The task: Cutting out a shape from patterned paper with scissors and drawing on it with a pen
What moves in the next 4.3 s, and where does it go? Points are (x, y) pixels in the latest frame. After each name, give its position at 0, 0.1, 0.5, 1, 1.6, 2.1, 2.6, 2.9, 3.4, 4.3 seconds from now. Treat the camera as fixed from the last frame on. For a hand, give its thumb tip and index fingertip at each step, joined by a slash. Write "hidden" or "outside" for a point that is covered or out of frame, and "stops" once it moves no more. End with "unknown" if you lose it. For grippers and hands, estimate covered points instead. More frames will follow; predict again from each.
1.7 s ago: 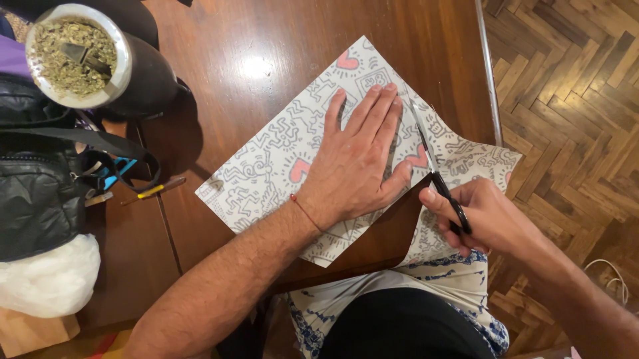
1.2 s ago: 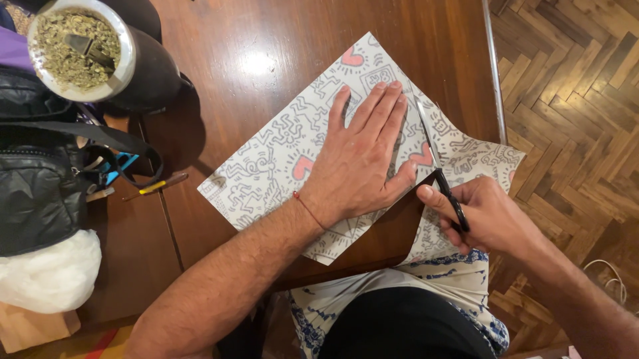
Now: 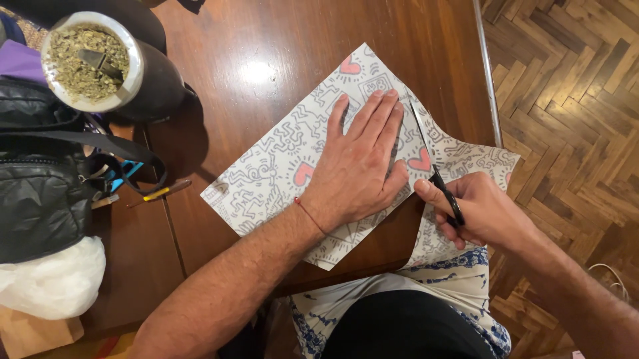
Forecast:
black-handled scissors: (434, 168) (436, 169) (431, 157) (430, 154) (428, 151) (435, 94) (597, 163) (601, 234) (546, 214) (537, 214)
tapered patterned paper cutout: (312, 160) (313, 159) (311, 159) (309, 161) (309, 167) (321, 198) (331, 317) (416, 271) (359, 228) (359, 228)
left hand: (404, 162)/(400, 106) (404, 162)/(400, 108) (408, 162)/(401, 108) (402, 162)/(400, 108) (383, 120)/(364, 84) (340, 153)/(282, 113) (378, 350)/outside (479, 336)/(494, 322) (427, 296)/(408, 269) (320, 288)/(271, 246)
right hand: (413, 184)/(446, 224) (416, 184)/(448, 225) (407, 168)/(444, 219) (407, 168)/(438, 211) (418, 169)/(444, 214) (425, 112)/(431, 160) (513, 197)/(490, 214) (499, 263)/(508, 264) (477, 237)/(483, 234) (489, 246)/(492, 250)

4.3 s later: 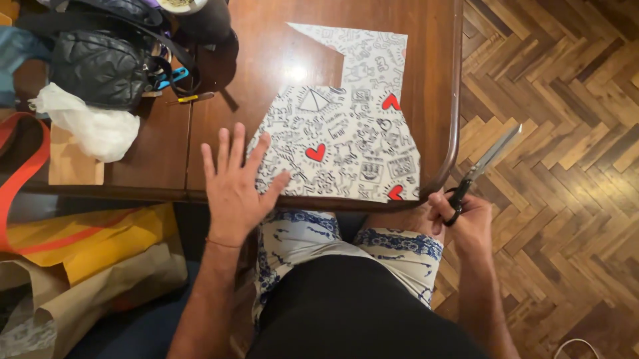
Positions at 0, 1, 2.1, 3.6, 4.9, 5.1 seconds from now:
black-handled scissors: (471, 176) (496, 173) (476, 200) outside outside outside
tapered patterned paper cutout: (336, 146) (336, 146) (331, 153) outside outside outside
left hand: (292, 171)/(267, 133) (245, 180)/(222, 171) (319, 128)/(262, 88) outside outside outside
right hand: (431, 195)/(434, 204) (463, 201)/(475, 207) (446, 228)/(442, 226) outside outside outside

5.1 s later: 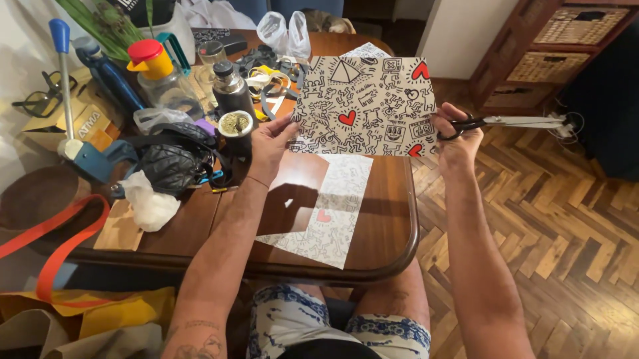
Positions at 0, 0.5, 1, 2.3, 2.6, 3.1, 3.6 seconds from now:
black-handled scissors: (487, 122) (486, 129) (476, 164) (432, 142) (428, 144) (497, 185) (566, 226)
tapered patterned paper cutout: (363, 107) (364, 114) (355, 150) (339, 183) (345, 185) (492, 216) (489, 271)
notched patterned paper offcut: (334, 212) (334, 212) (334, 212) (334, 212) (334, 212) (327, 183) (338, 54)
left hand: (298, 125)/(292, 113) (294, 129)/(289, 120) (287, 163)/(282, 153) (279, 196)/(275, 185) (297, 219)/(291, 207) (278, 214)/(294, 202) (308, 23)/(313, 13)
right hand: (431, 115)/(446, 104) (428, 123)/(442, 112) (421, 159)/(435, 149) (385, 157)/(391, 146) (382, 162)/(389, 153) (562, 191)/(565, 205) (535, 235)/(542, 217)

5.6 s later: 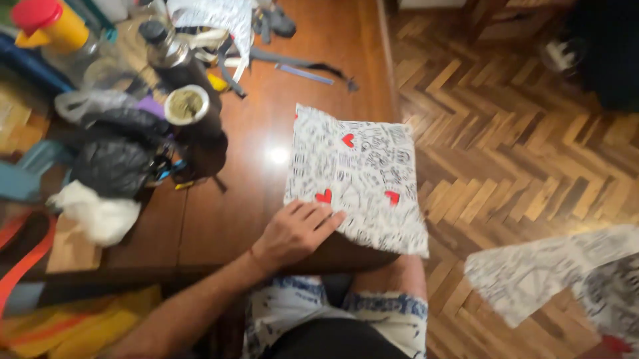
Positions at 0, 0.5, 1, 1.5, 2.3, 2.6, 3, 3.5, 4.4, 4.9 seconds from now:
black-handled scissors: hidden hidden hidden hidden (451, 164) (476, 203) (530, 237) (523, 206) (507, 178) (438, 164)
tapered patterned paper cutout: hidden hidden hidden (459, 213) (365, 227) (381, 252) (434, 255) (409, 202) (406, 179) (361, 190)
square patterned paper sheet: (354, 179) (328, 200) (340, 192) (322, 185) (322, 185) (319, 169) (310, 166) (340, 168) (309, 193) (270, 178)
left hand: (333, 222)/(344, 214) (282, 259)/(275, 223) (277, 200)/(276, 174) (316, 270)/(356, 195) (313, 230)/(313, 199) (295, 213)/(294, 196) (289, 230)/(286, 208) (366, 289)/(362, 256) (407, 295)/(394, 242) (293, 277)/(241, 219)

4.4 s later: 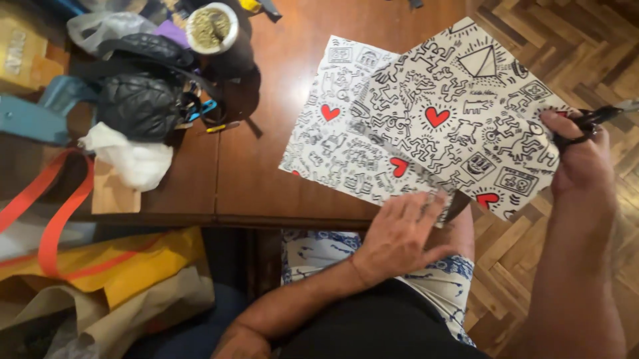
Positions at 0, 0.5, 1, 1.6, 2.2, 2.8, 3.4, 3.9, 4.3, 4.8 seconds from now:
black-handled scissors: (604, 115) (509, 98) (481, 99) (486, 96) (496, 54) (423, 51) (427, 63) stops
tapered patterned paper cutout: (459, 120) (406, 133) (390, 150) (377, 157) (335, 172) (333, 176) (325, 172) (204, 170) (163, 228) (314, 163)
square patterned paper sheet: (344, 130) (295, 105) (295, 105) (373, 91) (332, 91) (331, 101) (329, 126) (334, 132) (341, 145) (367, 126)
left hand: (453, 252)/(442, 193) (323, 226)/(266, 163) (318, 231)/(236, 193) (334, 187)/(319, 139) (306, 141)/(300, 102) (303, 142)/(294, 110) (311, 209)/(319, 195) (278, 185)/(266, 183) (177, 230)/(117, 253) (345, 201)/(350, 194)
right hand: (545, 113)/(556, 113) (464, 107)/(478, 102) (433, 115)/(446, 109) (434, 114)/(433, 116) (465, 92)/(468, 87) (437, 77)/(448, 76) (473, 85)/(464, 105) (419, 158)/(437, 139) (389, 124)/(391, 96) (406, 135)/(409, 103)

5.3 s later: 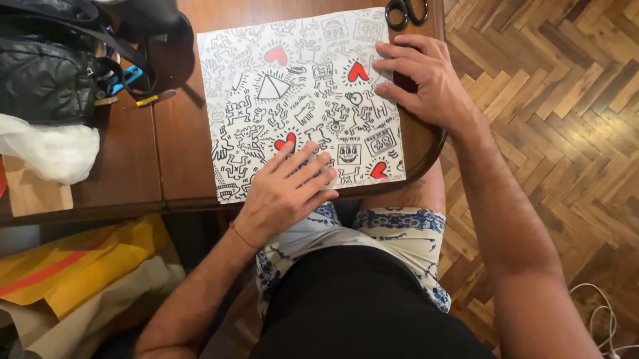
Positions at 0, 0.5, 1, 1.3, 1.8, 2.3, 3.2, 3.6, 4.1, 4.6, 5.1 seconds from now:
left hand: (338, 193)/(335, 174) (336, 190)/(333, 176) (329, 190)/(325, 177) (315, 196)/(311, 179) (228, 214)/(198, 185) (213, 203)/(213, 192) (247, 187)/(237, 171) (338, 176)/(332, 126) (343, 175)/(340, 123) stops
right hand: (377, 89)/(375, 65) (377, 82)/(373, 65) (372, 116)/(369, 66) (369, 118)/(366, 68) (369, 115)/(365, 63) (368, 111)/(366, 65) (366, 111)/(368, 66) (366, 109)/(370, 67) (374, 87)/(370, 66) (373, 93)/(373, 66) (374, 93)/(374, 66)

